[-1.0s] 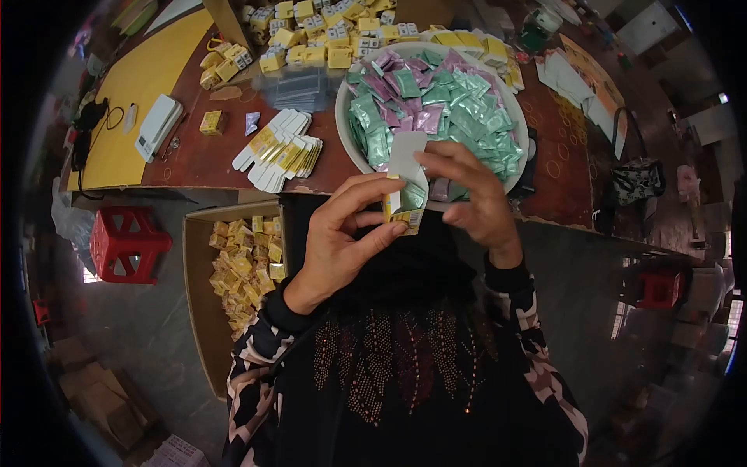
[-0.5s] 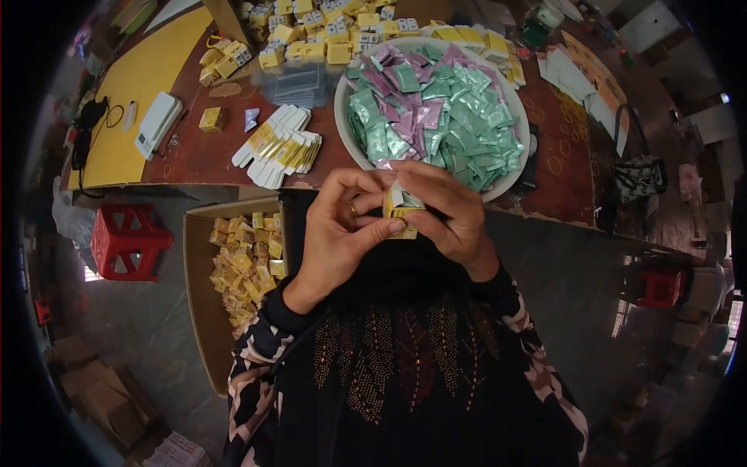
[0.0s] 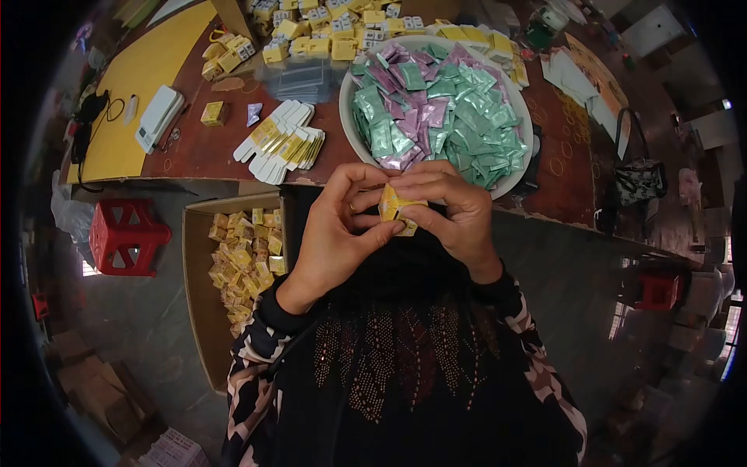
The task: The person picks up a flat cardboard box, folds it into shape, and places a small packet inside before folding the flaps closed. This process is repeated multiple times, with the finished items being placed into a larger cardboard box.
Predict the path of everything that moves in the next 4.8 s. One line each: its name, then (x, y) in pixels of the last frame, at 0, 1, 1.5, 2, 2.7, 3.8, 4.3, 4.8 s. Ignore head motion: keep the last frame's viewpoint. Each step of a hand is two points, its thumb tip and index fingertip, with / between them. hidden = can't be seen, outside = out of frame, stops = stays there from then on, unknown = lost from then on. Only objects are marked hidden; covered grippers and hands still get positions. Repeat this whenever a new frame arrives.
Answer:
small yellow carton: (399, 209) (309, 224) hidden hidden hidden hidden hidden hidden
small yellow carton: hidden hidden (269, 131) (278, 121) (377, 200) (384, 205) (381, 210) (347, 199)
left hand: (400, 225)/(387, 177) (306, 238)/(307, 212) (272, 151)/(262, 118) (283, 148)/(266, 96) (376, 230)/(381, 186) (392, 220)/(371, 176) (387, 217)/(379, 182) (341, 195)/(321, 158)
right hand: (406, 211)/(401, 195) (417, 205)/(417, 157) (413, 197)/(404, 180) (394, 177)/(391, 147) (383, 217)/(374, 161) (396, 193)/(394, 180) (393, 206)/(394, 192) (474, 111)/(471, 102)

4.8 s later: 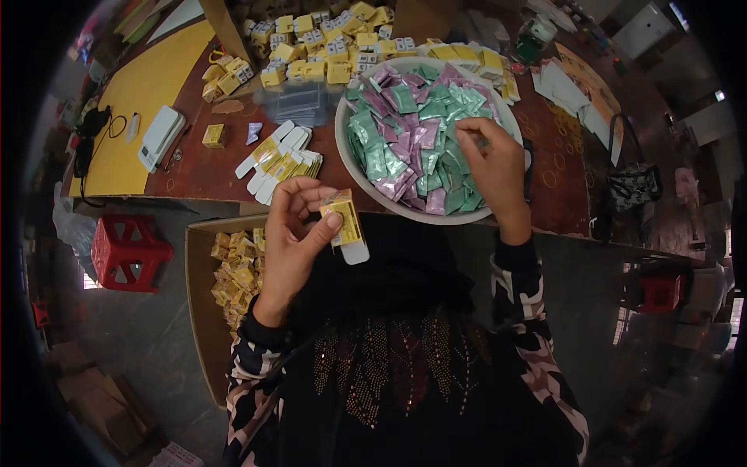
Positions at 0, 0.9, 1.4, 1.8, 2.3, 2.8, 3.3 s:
small yellow carton: (343, 222) (372, 201) (377, 210) (383, 226) (376, 223) (369, 223) (374, 233)
left hand: (338, 218)/(318, 183) (377, 235)/(363, 182) (380, 244)/(357, 180) (384, 253)/(381, 220) (376, 239)/(347, 193) (379, 239)/(351, 194) (376, 241)/(368, 206)
right hand: (463, 132)/(460, 123) (399, 176)/(389, 170) (422, 188)/(420, 146) (379, 250)/(366, 203) (373, 245)/(362, 214) (378, 220)/(383, 209) (381, 225)/(384, 214)

